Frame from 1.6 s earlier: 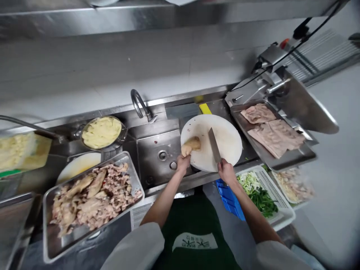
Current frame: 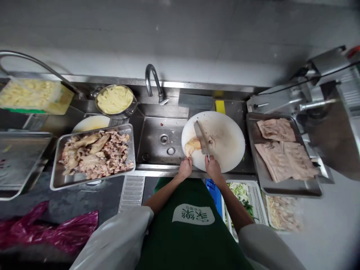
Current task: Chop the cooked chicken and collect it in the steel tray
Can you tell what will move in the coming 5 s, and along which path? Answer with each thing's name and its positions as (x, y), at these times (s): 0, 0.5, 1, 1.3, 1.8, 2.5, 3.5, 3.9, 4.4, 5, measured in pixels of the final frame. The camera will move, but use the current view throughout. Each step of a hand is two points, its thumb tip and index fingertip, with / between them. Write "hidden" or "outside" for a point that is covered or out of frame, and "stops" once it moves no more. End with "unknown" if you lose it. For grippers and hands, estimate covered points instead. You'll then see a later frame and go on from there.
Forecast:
steel cleaver: (201, 140) (202, 133) (201, 138) (195, 138) (208, 117) (201, 139) (202, 138) (203, 132) (197, 136) (197, 137)
cooked chicken leg: (192, 146) (192, 148) (191, 148) (189, 149) (190, 149) (188, 150) (195, 150) (196, 148) (195, 149) (196, 153)
right hand: (205, 159)/(206, 162) (207, 155)/(209, 157) (207, 155)/(208, 158) (203, 156)/(204, 159) (207, 152)/(209, 152) (205, 158)/(207, 161) (206, 154)/(206, 158) (205, 155)/(206, 157) stops

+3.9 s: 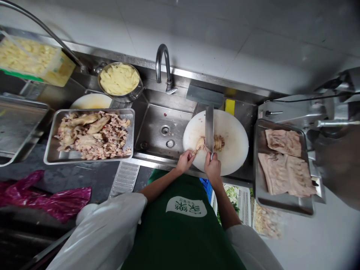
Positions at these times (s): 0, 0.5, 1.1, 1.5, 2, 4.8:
steel cleaver: (209, 129) (203, 132) (202, 133) (199, 132) (197, 134) (200, 137)
left hand: (194, 156)/(193, 155) (195, 155)/(194, 155) (196, 156)/(194, 155) (196, 153)/(195, 153) (196, 152)/(195, 153) (197, 128)/(197, 127)
right hand: (207, 154)/(208, 156) (207, 153)/(207, 156) (206, 151)/(207, 153) (203, 151)/(203, 154) (202, 150)/(203, 152) (206, 146)/(204, 144)

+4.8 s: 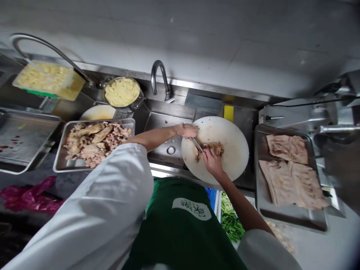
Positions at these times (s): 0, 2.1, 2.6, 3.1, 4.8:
steel cleaver: (197, 145) (204, 135) (197, 141) (195, 140) (236, 143)
cooked chicken leg: (199, 153) (189, 153) (190, 151) (191, 152) (211, 148)
left hand: (194, 135)/(194, 135) (188, 162)/(188, 161) (187, 157)/(187, 156) (189, 159)/(191, 158) (204, 147)/(209, 147)
right hand: (202, 154)/(201, 151) (211, 152)/(210, 153) (204, 158)/(203, 159) (201, 158)/(199, 159) (231, 164)/(228, 171)

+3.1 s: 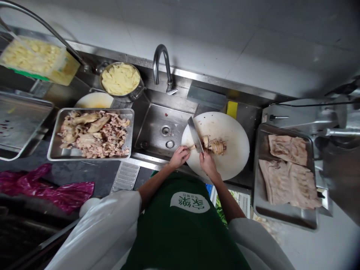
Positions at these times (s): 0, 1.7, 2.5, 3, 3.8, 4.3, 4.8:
steel cleaver: (196, 136) (238, 142) (213, 154) (220, 155) (232, 152) (226, 145) (215, 138)
cooked chicken leg: (192, 148) (212, 146) (204, 144) (214, 143) (217, 144) (205, 150) (201, 150)
left hand: (189, 155)/(191, 154) (205, 144)/(210, 144) (190, 139)/(185, 136) (212, 143)/(213, 140) (208, 145)/(215, 146) (202, 153)/(201, 151) (197, 152)/(197, 151)
right hand: (201, 154)/(199, 156) (231, 162)/(228, 169) (216, 172)/(213, 176) (221, 174)/(218, 177) (230, 173)/(225, 177) (223, 170)/(219, 168) (211, 163)/(207, 163)

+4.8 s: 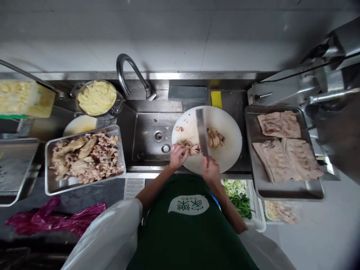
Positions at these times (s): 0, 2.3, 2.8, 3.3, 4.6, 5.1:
steel cleaver: (202, 133) (209, 124) (224, 121) (231, 136) (198, 148) (185, 142)
cooked chicken leg: (192, 149) (197, 139) (206, 140) (205, 139) (186, 147) (183, 147)
left hand: (188, 151)/(189, 150) (190, 137)/(195, 137) (202, 138)/(209, 139) (206, 139)/(204, 138) (187, 149)/(183, 143) (184, 154)/(186, 154)
right hand: (204, 159)/(201, 160) (210, 140)/(208, 143) (222, 142)/(219, 149) (227, 157)/(224, 165) (207, 165)/(207, 169) (192, 160)/(192, 164)

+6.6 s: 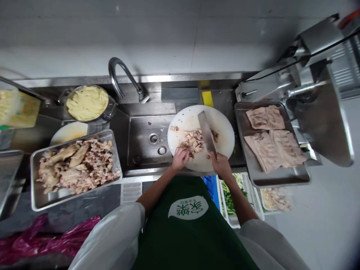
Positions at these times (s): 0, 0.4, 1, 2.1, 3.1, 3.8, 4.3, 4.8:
steel cleaver: (207, 133) (231, 139) (194, 154) (184, 143) (184, 148) (185, 141) (183, 142) (189, 136)
cooked chicken leg: (194, 143) (202, 138) (176, 124) (182, 149) (193, 141) (185, 152) (184, 152) (187, 145)
left hand: (190, 151)/(191, 150) (207, 138)/(207, 138) (183, 126)/(181, 124) (180, 156)/(183, 153) (177, 142)/(174, 141) (183, 149)/(184, 150) (182, 149)/(183, 149) (173, 149)/(174, 149)
right hand: (211, 153)/(209, 157) (230, 158)/(227, 165) (204, 170)/(203, 174) (192, 158)/(192, 162) (189, 158)/(191, 162) (194, 154)/(195, 160) (193, 155)/(194, 157) (198, 154)/(198, 156)

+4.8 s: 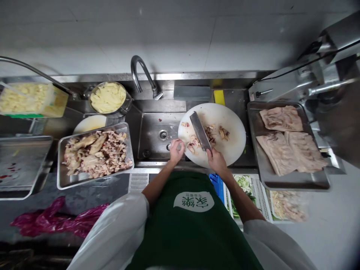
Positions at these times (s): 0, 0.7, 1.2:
steel cleaver: (200, 132) (213, 140) (196, 139)
cooked chicken leg: (197, 141) (196, 147) (193, 148)
left hand: (183, 143)/(184, 144) (197, 153)/(193, 147) (193, 155)/(192, 152)
right hand: (208, 150)/(207, 152) (216, 160)/(215, 163) (203, 156)/(203, 158)

